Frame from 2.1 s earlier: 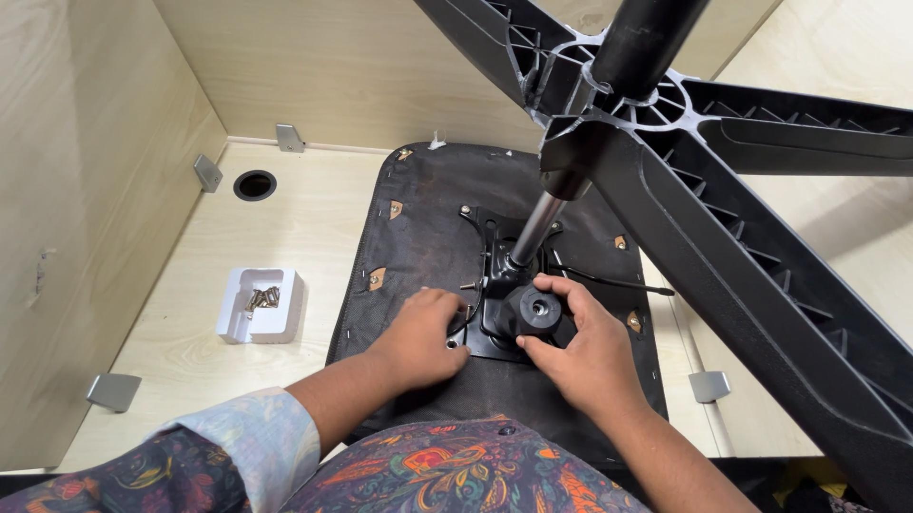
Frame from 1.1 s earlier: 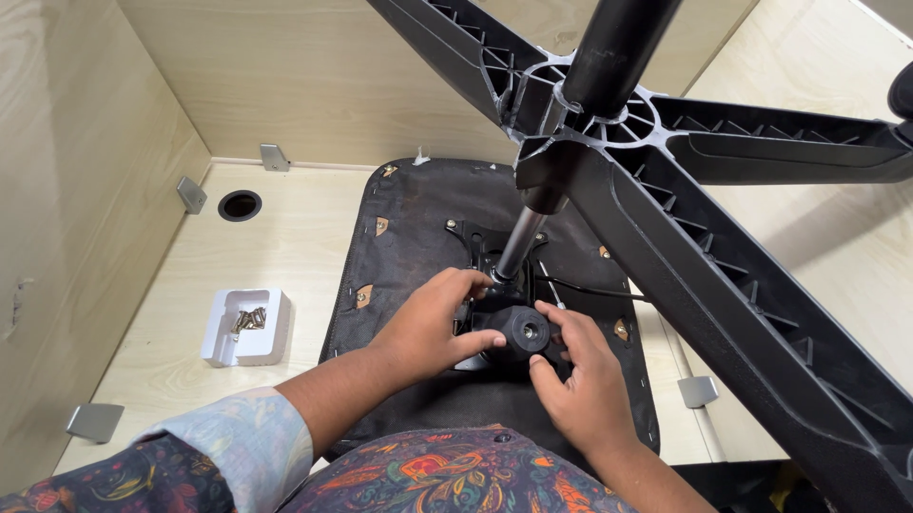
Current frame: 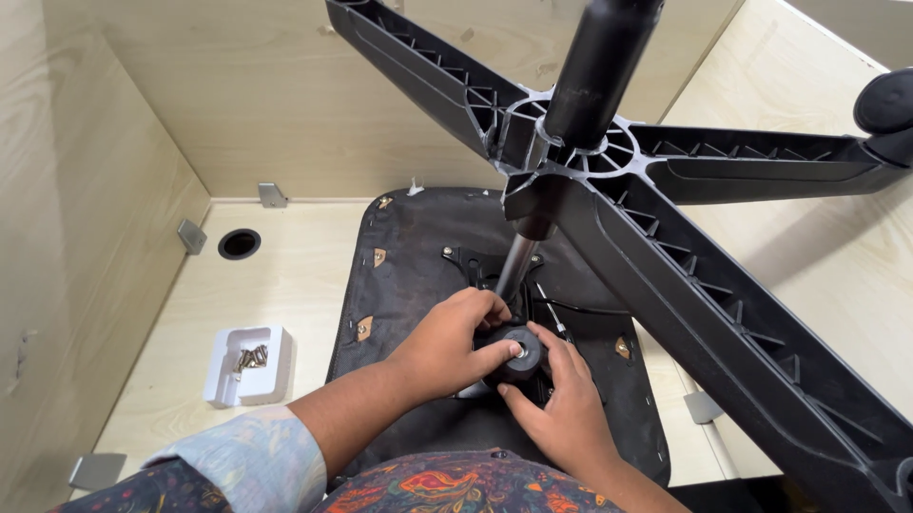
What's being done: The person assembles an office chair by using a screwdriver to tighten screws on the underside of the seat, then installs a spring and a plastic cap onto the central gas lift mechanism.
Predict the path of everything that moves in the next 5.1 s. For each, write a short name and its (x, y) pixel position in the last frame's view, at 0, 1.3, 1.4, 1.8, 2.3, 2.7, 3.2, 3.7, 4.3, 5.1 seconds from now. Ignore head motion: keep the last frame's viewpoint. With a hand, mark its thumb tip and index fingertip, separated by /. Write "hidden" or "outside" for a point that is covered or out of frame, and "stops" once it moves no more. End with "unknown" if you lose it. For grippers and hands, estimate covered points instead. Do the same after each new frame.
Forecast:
left hand: (514, 349)/(503, 319) (504, 374)/(532, 355) (515, 377)/(525, 356) (511, 374)/(515, 320) (514, 387)/(533, 357) (501, 379)/(536, 337) (518, 397)/(506, 382) (521, 394)/(551, 344) (503, 369)/(534, 310) (506, 370)/(508, 312)
right hand: (503, 389)/(533, 324) (507, 387)/(523, 361) (510, 390)/(518, 339) (503, 384)/(523, 365) (512, 389)/(520, 352) (502, 384)/(519, 361) (511, 393)/(521, 362) (511, 392)/(521, 366) stops

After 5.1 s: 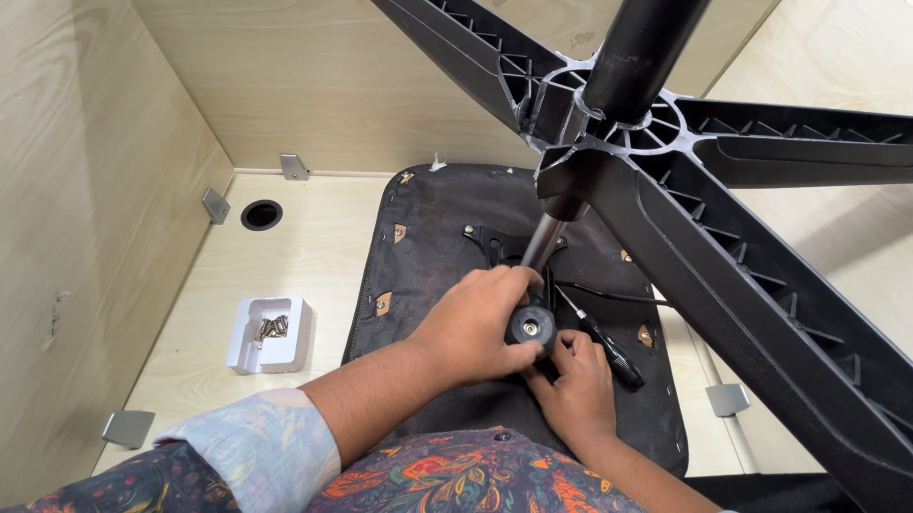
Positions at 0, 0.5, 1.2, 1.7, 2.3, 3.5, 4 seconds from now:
left hand: (524, 350)/(529, 291) (526, 347)/(553, 305) (532, 353)/(539, 310) (532, 358)/(562, 316) (530, 367)/(545, 304) (533, 363)/(552, 303) (539, 366)/(541, 289)

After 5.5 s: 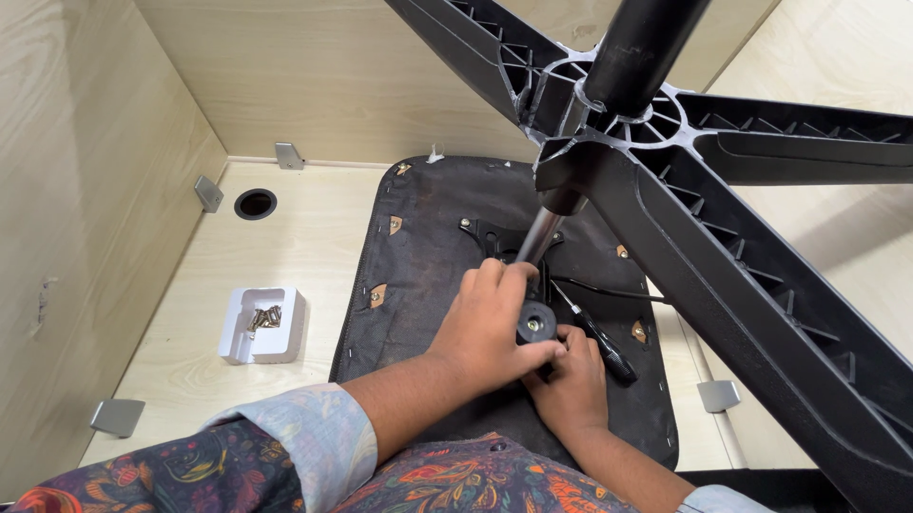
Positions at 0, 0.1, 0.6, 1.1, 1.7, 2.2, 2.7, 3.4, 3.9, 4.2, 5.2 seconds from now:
left hand: (543, 353)/(525, 275) (541, 348)/(534, 275) (541, 343)/(543, 271) (548, 357)/(554, 279) (545, 346)/(539, 276) (540, 344)/(554, 281) (541, 356)/(560, 288) (537, 341)/(540, 279) (532, 341)/(544, 276) (545, 353)/(543, 272) (536, 343)/(531, 276)

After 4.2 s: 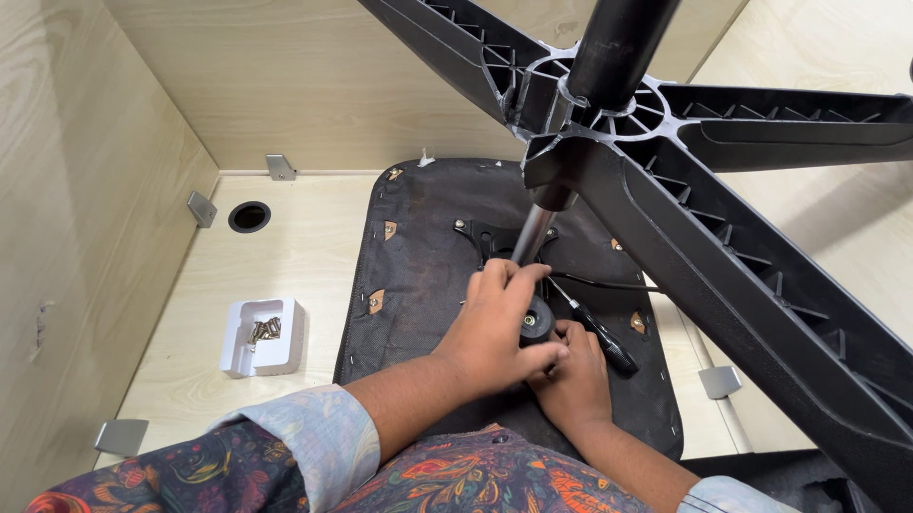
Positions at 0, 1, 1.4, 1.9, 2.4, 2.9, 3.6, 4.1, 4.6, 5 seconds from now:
left hand: (547, 351)/(540, 271) (537, 342)/(528, 276) (537, 345)/(531, 281) (534, 345)/(536, 272) (530, 350)/(545, 274) (529, 355)/(542, 274) (538, 345)/(535, 270) (530, 350)/(561, 306) (542, 356)/(564, 292) (540, 341)/(530, 277)

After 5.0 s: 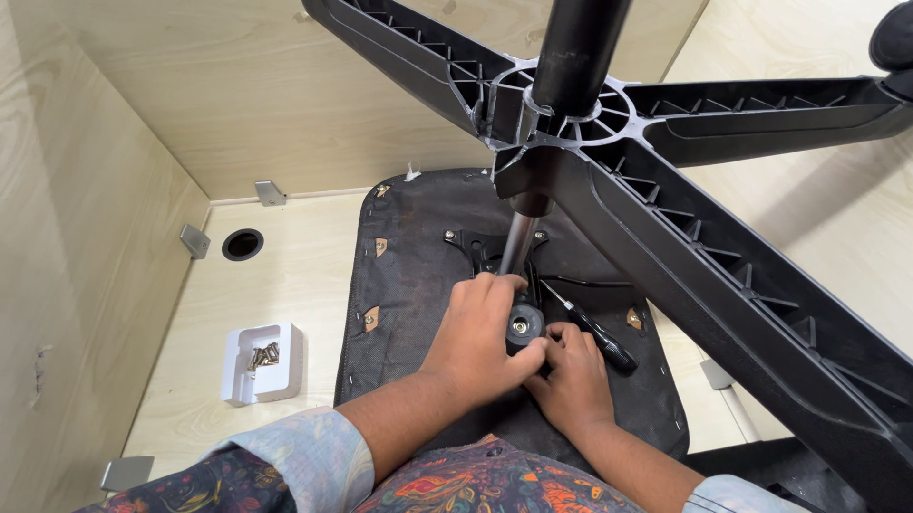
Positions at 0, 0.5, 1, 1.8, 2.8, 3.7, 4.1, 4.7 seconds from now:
left hand: (533, 345)/(518, 283) (534, 348)/(520, 292) (539, 348)/(515, 280) (535, 349)/(503, 269) (526, 344)/(515, 287) (538, 357)/(520, 300) (548, 365)/(524, 302) (536, 356)/(509, 307)

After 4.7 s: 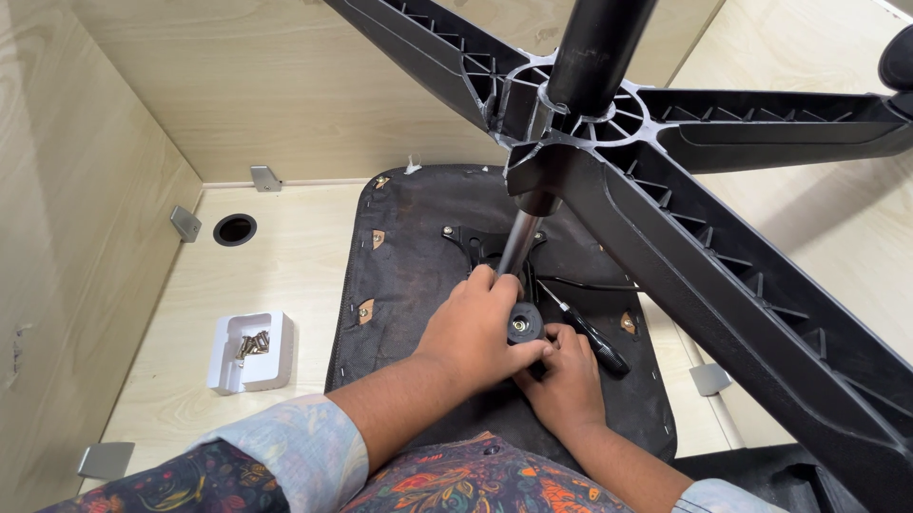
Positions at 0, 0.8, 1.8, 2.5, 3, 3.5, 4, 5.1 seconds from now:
left hand: (534, 356)/(508, 306) (525, 364)/(540, 301) (548, 380)/(535, 304) (532, 357)/(557, 313) (526, 362)/(526, 302) (544, 351)/(519, 290) (511, 364)/(535, 305) (548, 366)/(530, 300)

